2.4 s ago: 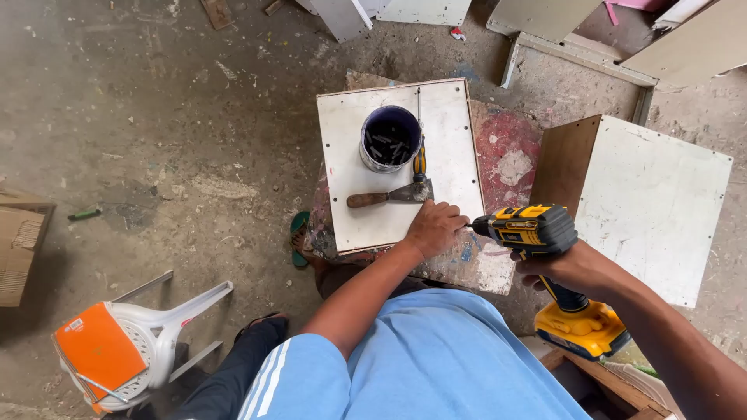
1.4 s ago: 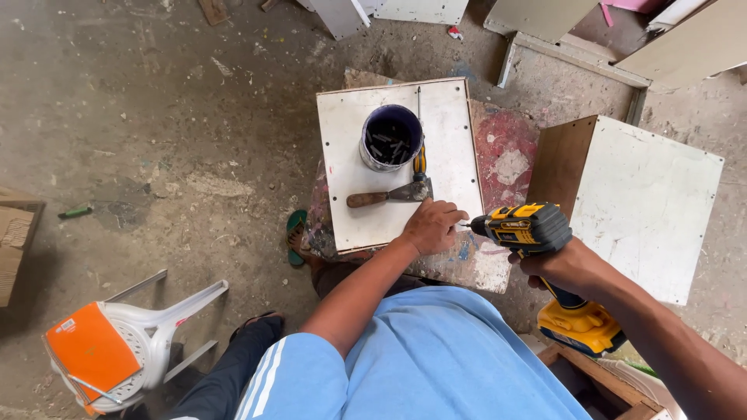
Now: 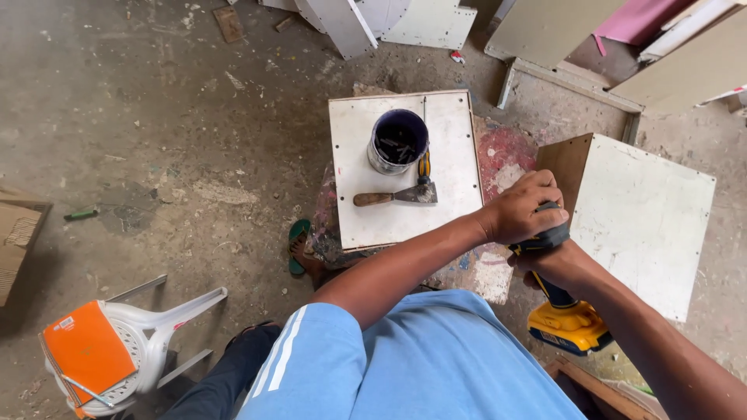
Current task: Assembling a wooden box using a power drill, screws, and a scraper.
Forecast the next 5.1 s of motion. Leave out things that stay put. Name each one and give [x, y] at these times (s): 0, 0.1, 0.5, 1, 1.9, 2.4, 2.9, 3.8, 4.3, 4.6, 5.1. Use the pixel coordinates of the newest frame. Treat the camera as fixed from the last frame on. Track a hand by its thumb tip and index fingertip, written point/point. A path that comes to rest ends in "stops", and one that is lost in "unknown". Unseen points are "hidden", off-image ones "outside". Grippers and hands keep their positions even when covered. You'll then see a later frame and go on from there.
yellow and black cordless drill: [544, 240] [543, 241] [543, 241] [542, 241] [537, 238] [535, 237] [534, 233] stops
left hand: [567, 220]/[559, 218] [566, 221]/[559, 218] [562, 219]/[555, 218] [561, 219]/[555, 219] [556, 218]/[550, 216] [551, 210]/[546, 212] [548, 207]/[544, 208] [545, 206]/[541, 208] [540, 205]/[539, 206] stops
right hand: [520, 266]/[520, 263] [521, 267]/[519, 265] [522, 268]/[517, 262] [523, 268]/[519, 263] [516, 263]/[515, 261] [516, 263]/[514, 259] [514, 262]/[515, 257] [515, 261]/[513, 257] [512, 256]/[517, 260] [509, 259]/[512, 259] [500, 246]/[516, 251]

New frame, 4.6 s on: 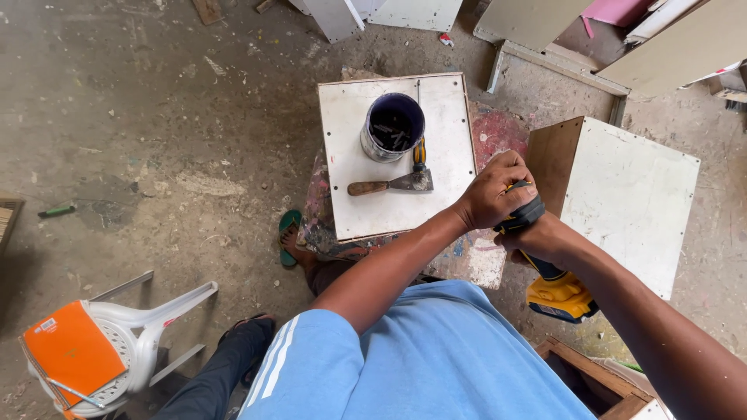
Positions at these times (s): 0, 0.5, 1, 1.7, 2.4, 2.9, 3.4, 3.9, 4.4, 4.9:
left hand: [535, 190]/[534, 191] [539, 187]/[537, 188] [536, 185]/[535, 187] [532, 184]/[532, 186] [535, 180]/[534, 185] [539, 177]/[537, 182] [548, 184]/[546, 185] [450, 191]/[451, 189] [445, 218]/[453, 204] [449, 221]/[456, 204]
right hand: [506, 246]/[509, 246] [497, 233]/[513, 238] [490, 229]/[516, 219] [496, 239]/[502, 234] [501, 239]/[506, 233] [499, 236]/[510, 233] [506, 244]/[509, 235] [511, 259]/[510, 251] [513, 261]/[513, 250] [497, 247]/[516, 256]

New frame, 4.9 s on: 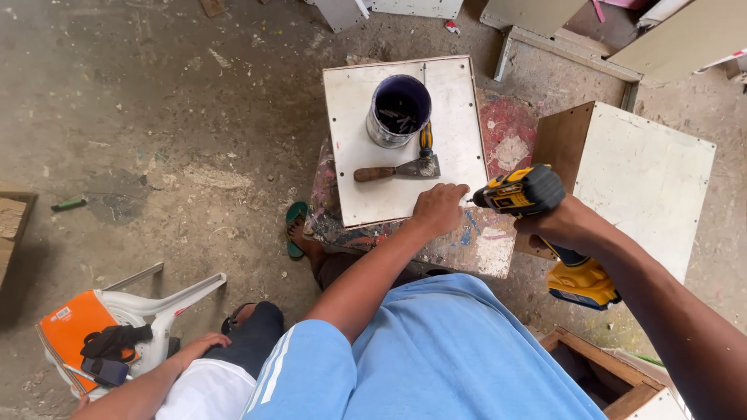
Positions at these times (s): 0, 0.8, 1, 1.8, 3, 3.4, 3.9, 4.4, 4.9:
yellow and black cordless drill: [528, 196] [576, 181] [512, 146] [447, 117] [459, 119] stops
scraper with wooden handle: [397, 171] [397, 171] [397, 171] [401, 180] [487, 229] [479, 227] [479, 191] [474, 224] [473, 193]
left hand: [457, 208]/[465, 191] [463, 199]/[471, 198] [482, 207]/[468, 211] [384, 191]/[380, 182] [430, 220]/[448, 194] stops
right hand: [508, 231]/[527, 240] [553, 206]/[565, 174] [515, 175]/[528, 114] [470, 144]/[452, 89] [479, 204]/[478, 214] [475, 204]/[470, 215] [478, 207]/[479, 206] [468, 204]/[466, 208] [469, 207]/[473, 211]

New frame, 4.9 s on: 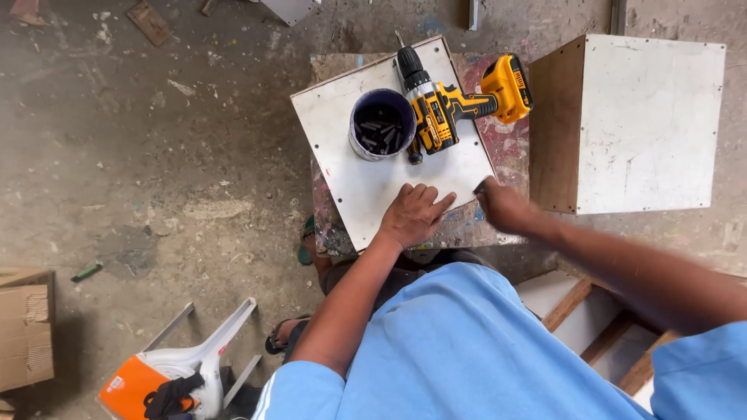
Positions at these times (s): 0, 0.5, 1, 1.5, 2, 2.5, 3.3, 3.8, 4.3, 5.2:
yellow and black cordless drill: [447, 112] [447, 112] [447, 112] [447, 112] [447, 112] [452, 118] [601, 249] [586, 245] [595, 254] [551, 259]
scraper with wooden handle: [482, 189] [552, 169] [509, 228] [520, 217] [422, 207] stops
left hand: [440, 215]/[456, 191] [443, 214]/[456, 192] [445, 215]/[456, 192] [438, 201]/[435, 198] [385, 241]/[375, 231] [411, 235]/[406, 226] [452, 184]/[460, 181] [463, 200]/[463, 195] [476, 203]/[474, 197] [480, 197]/[480, 201]
right hand: [479, 197]/[484, 198] [498, 186]/[477, 186] [492, 182]/[495, 186] [491, 183]/[489, 177] [468, 140]/[457, 103] [474, 136]/[466, 97] [561, 271]/[563, 278] [558, 269]/[555, 274] [568, 278]/[564, 279] [538, 281]/[556, 249]

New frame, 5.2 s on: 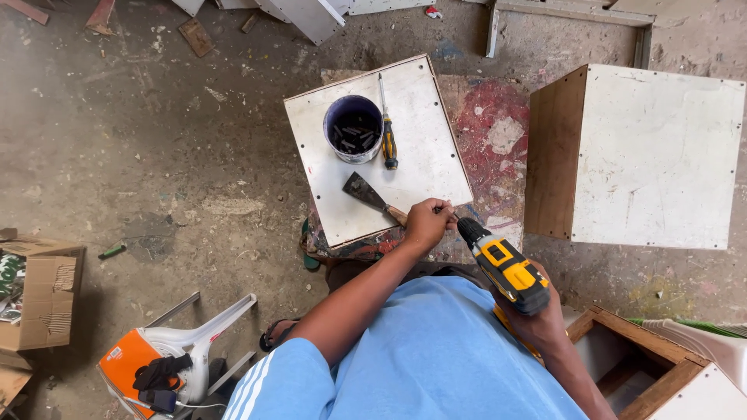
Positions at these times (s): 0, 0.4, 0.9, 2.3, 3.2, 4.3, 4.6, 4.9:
yellow and black cordless drill: [509, 272] [500, 266] [498, 219] [487, 194] [487, 190] [489, 194] [492, 193] [486, 192]
left hand: [451, 208]/[452, 212] [445, 213]/[449, 208] [453, 170]/[461, 171] [476, 157]/[485, 162] [473, 156]/[482, 164] [477, 162]/[484, 170] [483, 162]/[487, 169] [441, 126]/[458, 136]
right hand: [495, 293]/[517, 263] [489, 287]/[511, 258] [495, 245]/[510, 250] [486, 227]/[489, 218] [487, 225]/[487, 214] [486, 231]/[488, 216] stops

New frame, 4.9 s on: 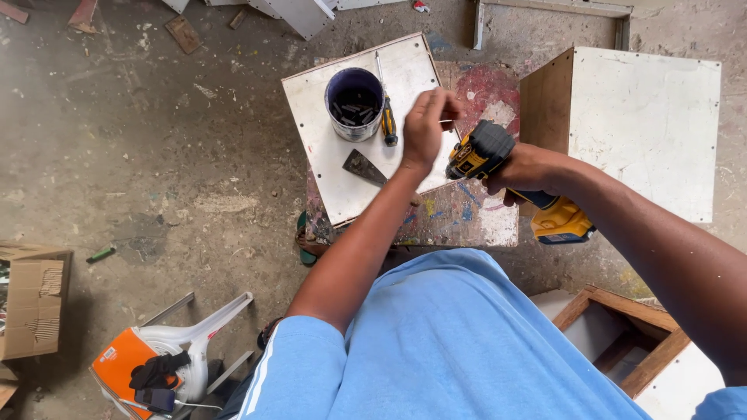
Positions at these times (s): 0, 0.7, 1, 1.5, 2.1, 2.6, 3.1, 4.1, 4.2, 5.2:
yellow and black cordless drill: [486, 154] [575, 189] [581, 196] [547, 205] [517, 213] [513, 214] [476, 261] [447, 239] [446, 238] [406, 178]
scraper with wooden handle: [377, 176] [377, 176] [367, 178] [339, 153] stops
left hand: [440, 88]/[456, 99] [433, 161]/[423, 162] [401, 203]/[401, 200] [359, 181]/[372, 171] [400, 178]/[403, 173] [405, 178]/[407, 175] [407, 209]/[415, 209] [393, 205]/[404, 200] [393, 205]/[404, 200] [396, 169]/[395, 139]
right hand: [484, 193]/[486, 181] [546, 213]/[544, 199] [546, 218]/[545, 210] [519, 231]/[518, 221] [488, 249]/[489, 244] [487, 244]/[490, 251] [478, 282]/[471, 229] [458, 266]/[439, 207] [458, 265]/[438, 205] [416, 201]/[430, 201]

